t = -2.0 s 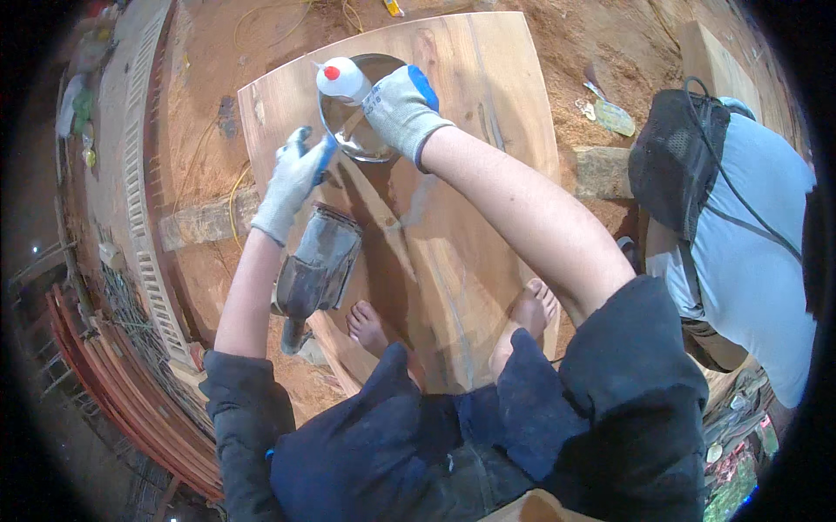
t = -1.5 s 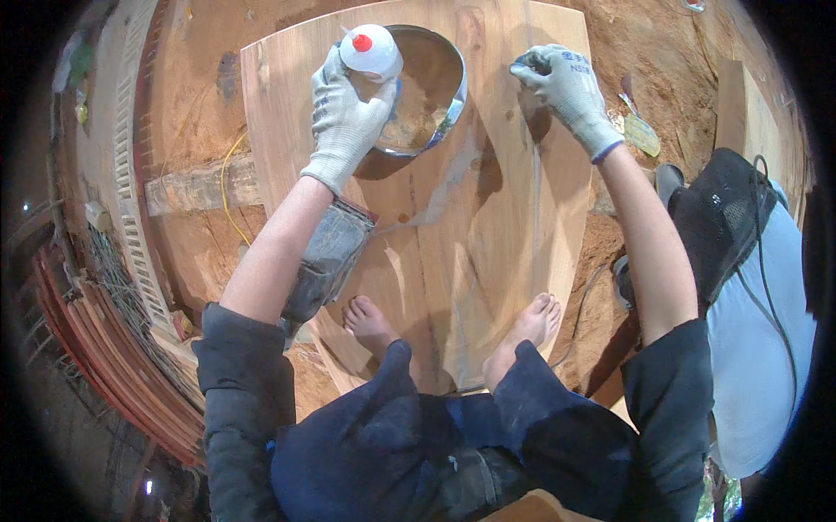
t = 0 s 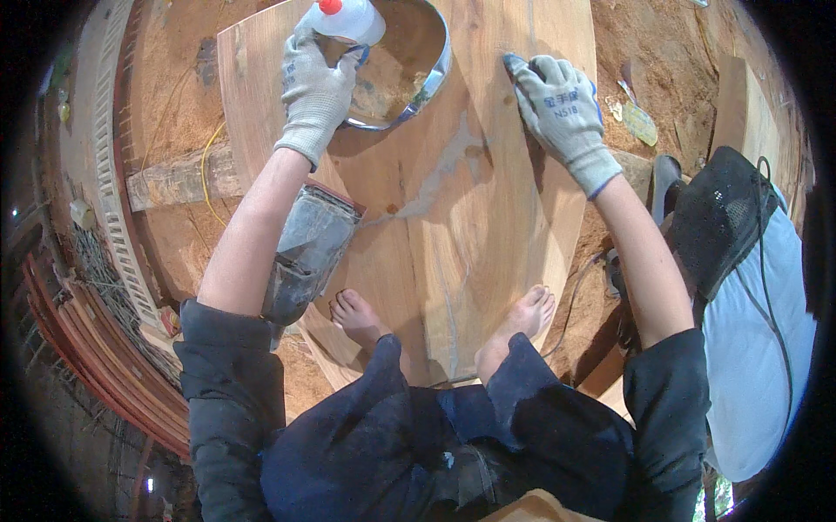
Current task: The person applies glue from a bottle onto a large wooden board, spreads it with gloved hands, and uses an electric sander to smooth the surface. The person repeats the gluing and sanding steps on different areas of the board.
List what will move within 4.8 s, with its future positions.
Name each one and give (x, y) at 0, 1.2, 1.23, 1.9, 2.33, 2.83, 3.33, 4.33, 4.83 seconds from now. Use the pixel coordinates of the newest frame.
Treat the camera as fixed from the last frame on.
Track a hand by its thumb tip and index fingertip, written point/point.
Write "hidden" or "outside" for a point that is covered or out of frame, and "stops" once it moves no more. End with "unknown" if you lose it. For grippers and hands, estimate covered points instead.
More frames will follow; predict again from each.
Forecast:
white glue bottle with red nozzle: (350, 20) (351, 26) (352, 26) hidden hidden hidden (634, 170) (573, 152) (574, 147)
round metal bowl of sawdust: (389, 63) (389, 63) (389, 63) (435, 23) (432, 20) (432, 0) (423, 4) stops
left hand: (358, 50)/(323, 19) (358, 50)/(323, 24) (358, 49)/(323, 23) outside outside outside (525, 139)/(517, 78) (529, 133)/(529, 75) (520, 117)/(512, 57)
right hand: (519, 86)/(507, 60) (531, 89)/(508, 55) (534, 86)/(514, 51) outside outside outside (595, 173)/(637, 143) (554, 162)/(570, 137) (560, 148)/(570, 130)

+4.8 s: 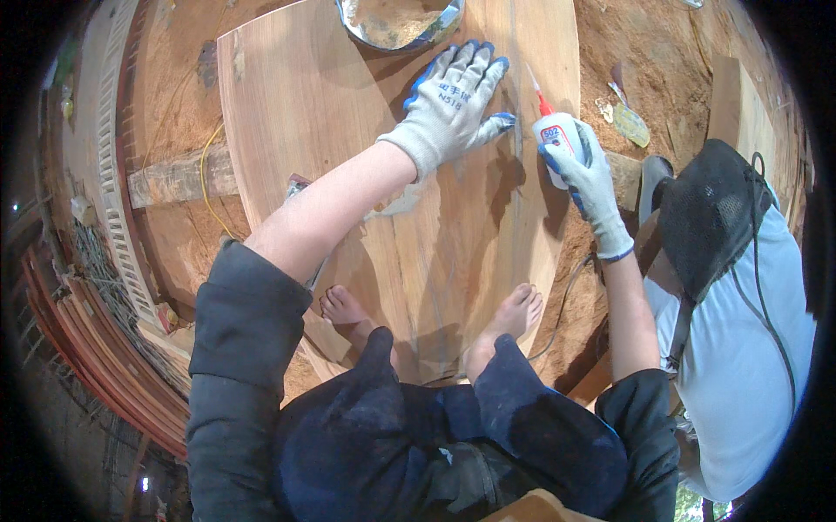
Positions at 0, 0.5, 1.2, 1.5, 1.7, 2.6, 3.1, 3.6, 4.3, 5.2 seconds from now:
white glue bottle with red nozzle: (559, 145) (549, 130) (546, 135) (557, 142) (559, 133) (547, 124) (554, 125) (553, 123) (548, 121) (535, 90)
left hand: (504, 116)/(496, 58) (486, 128)/(471, 68) (484, 129)/(471, 70) (455, 87)/(470, 44) (394, 45)/(404, 15) outside (453, 2)/outside (441, 69)/(448, 35) (464, 64)/(447, 30) (450, 82)/(424, 39)
right hand: (544, 146)/(555, 128) (538, 130)/(544, 116) (537, 133)/(539, 120) (545, 144)/(553, 117) (547, 136)/(554, 110) (537, 125)/(542, 101) (546, 125)/(546, 105) (545, 124)/(545, 102) (539, 120)/(541, 100) (521, 82)/(524, 88)

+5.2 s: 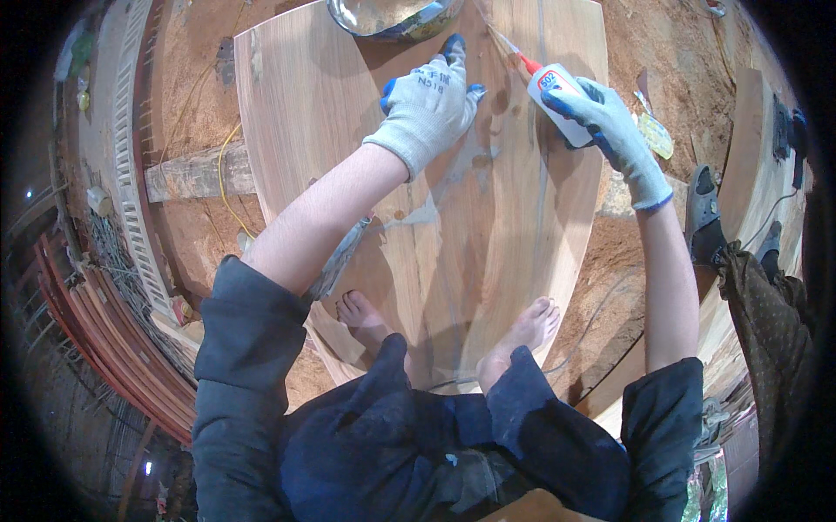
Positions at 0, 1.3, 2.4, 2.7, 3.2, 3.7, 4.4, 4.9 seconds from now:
white glue bottle with red nozzle: (562, 102) (611, 120) outside outside (287, 84) (210, 179) (225, 182) (225, 182)
round metal bowl of sawdust: (395, 9) (395, 9) (375, 15) (419, 1) (284, 154) (215, 175) (232, 176) (232, 176)
gray electric sander: (340, 258) (340, 258) (340, 258) (340, 258) (340, 258) (340, 258) (308, 264) (330, 268)
left hand: (475, 90)/(447, 43) (515, 91)/(492, 39) (302, 258)/(268, 216) (296, 294)/(268, 253) (223, 117)/(246, 78) (222, 186)/(225, 171) (272, 275)/(275, 252) (345, 304)/(317, 274)
right hand: (548, 93)/(551, 98) (612, 115)/(596, 99) outside outside (307, 40)/(317, 41) (396, 153)/(409, 112) (407, 274)/(420, 233) (420, 290)/(418, 234)

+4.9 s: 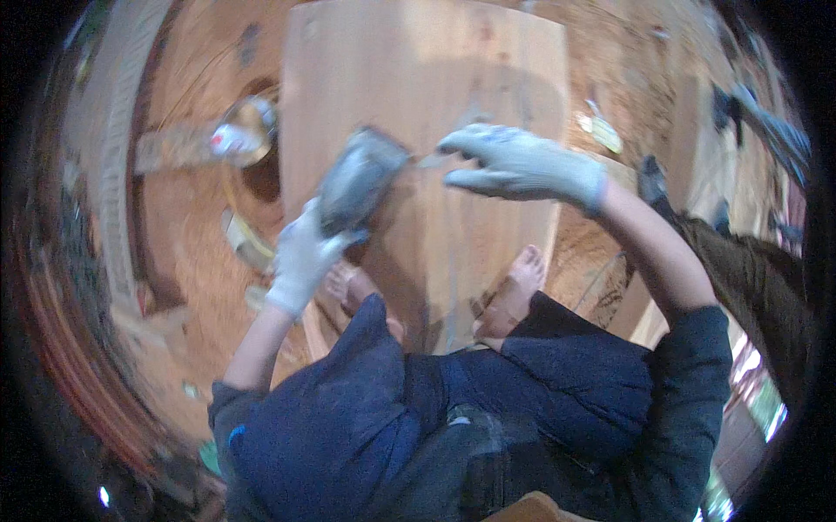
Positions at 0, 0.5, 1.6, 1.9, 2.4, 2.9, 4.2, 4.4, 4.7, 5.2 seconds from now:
gray electric sander: (355, 187) (451, 202) (408, 118) (429, 134) (392, 188) (398, 180) (393, 197) (401, 158) (390, 197) (411, 207)
left hand: (358, 232)/(331, 207) (445, 241)/(436, 209) (439, 160)/(411, 154) (435, 170)/(429, 188) (437, 192)/(373, 180) (440, 183)/(375, 180) (447, 216)/(377, 201) (454, 177)/(382, 163) (443, 222)/(371, 201) (462, 240)/(394, 211)
right hand: (450, 181)/(444, 147) (461, 233)/(446, 197) (409, 129)/(393, 80) (400, 129)/(430, 83) (377, 215)/(398, 186) (400, 201)/(410, 185) (415, 206)/(417, 193) (402, 177)/(414, 165) (402, 189)/(414, 177) (442, 222)/(425, 212)

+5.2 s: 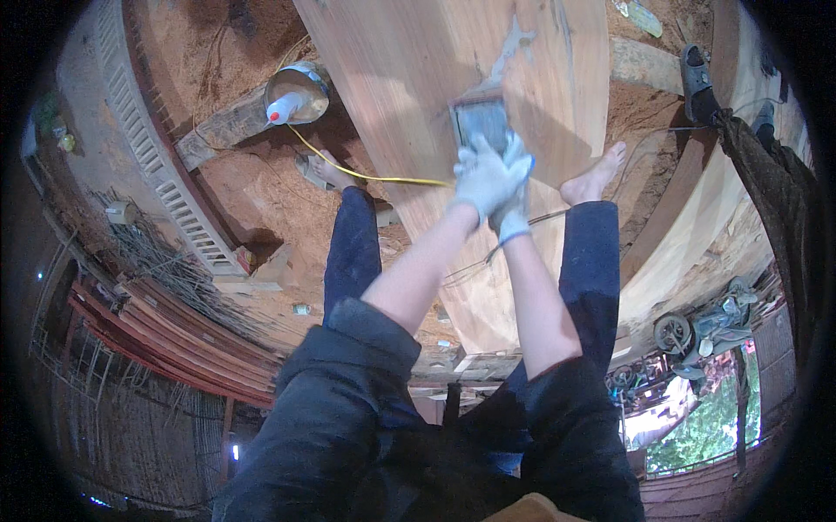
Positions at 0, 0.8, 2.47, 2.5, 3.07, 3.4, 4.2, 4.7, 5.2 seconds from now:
gray electric sander: (483, 133) (464, 116) (390, 101) (392, 102) (491, 77) (543, 21) (521, 50) (541, 59) (524, 77)
left hand: (532, 160)/(468, 135) (507, 133)/(435, 107) (385, 74)/(361, 69) (391, 76)/(367, 70) (532, 88)/(508, 76) (579, 32)/(558, 11) (563, 59)/(538, 43) (588, 71)/(566, 53) (578, 114)/(521, 62)
right hand: (511, 141)/(495, 132) (457, 127)/(466, 124) (478, 136)/(471, 105) (477, 138)/(473, 107) (478, 121)/(518, 96) (521, 66)/(548, 47) (503, 91)/(536, 69) (539, 102)/(552, 87) (531, 109)/(543, 91)

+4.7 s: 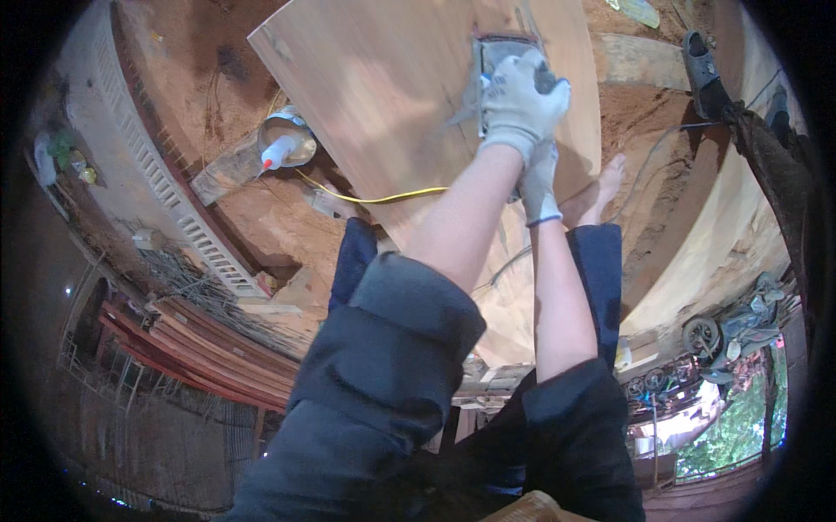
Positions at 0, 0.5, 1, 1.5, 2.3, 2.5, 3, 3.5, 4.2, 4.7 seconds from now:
gray electric sander: (513, 81) (495, 104) (490, 100) (516, 121) (490, 126) (485, 97) (497, 110) (481, 70) (490, 127) (481, 111)
left hand: (562, 89)/(538, 70) (554, 140)/(489, 89) (553, 134)/(485, 82) (576, 154)/(527, 91) (551, 165)/(489, 105) (551, 125)/(481, 71) (563, 145)/(513, 92) (553, 98)/(500, 47) (550, 178)/(484, 123) (543, 156)/(470, 104)
right hand: (517, 128)/(533, 108) (507, 138)/(521, 115) (497, 118)/(503, 103) (520, 139)/(518, 126) (494, 122)/(506, 103) (493, 109)/(499, 88) (496, 118)/(504, 100) (489, 105)/(498, 84) (497, 146)/(512, 116) (486, 134)/(506, 100)

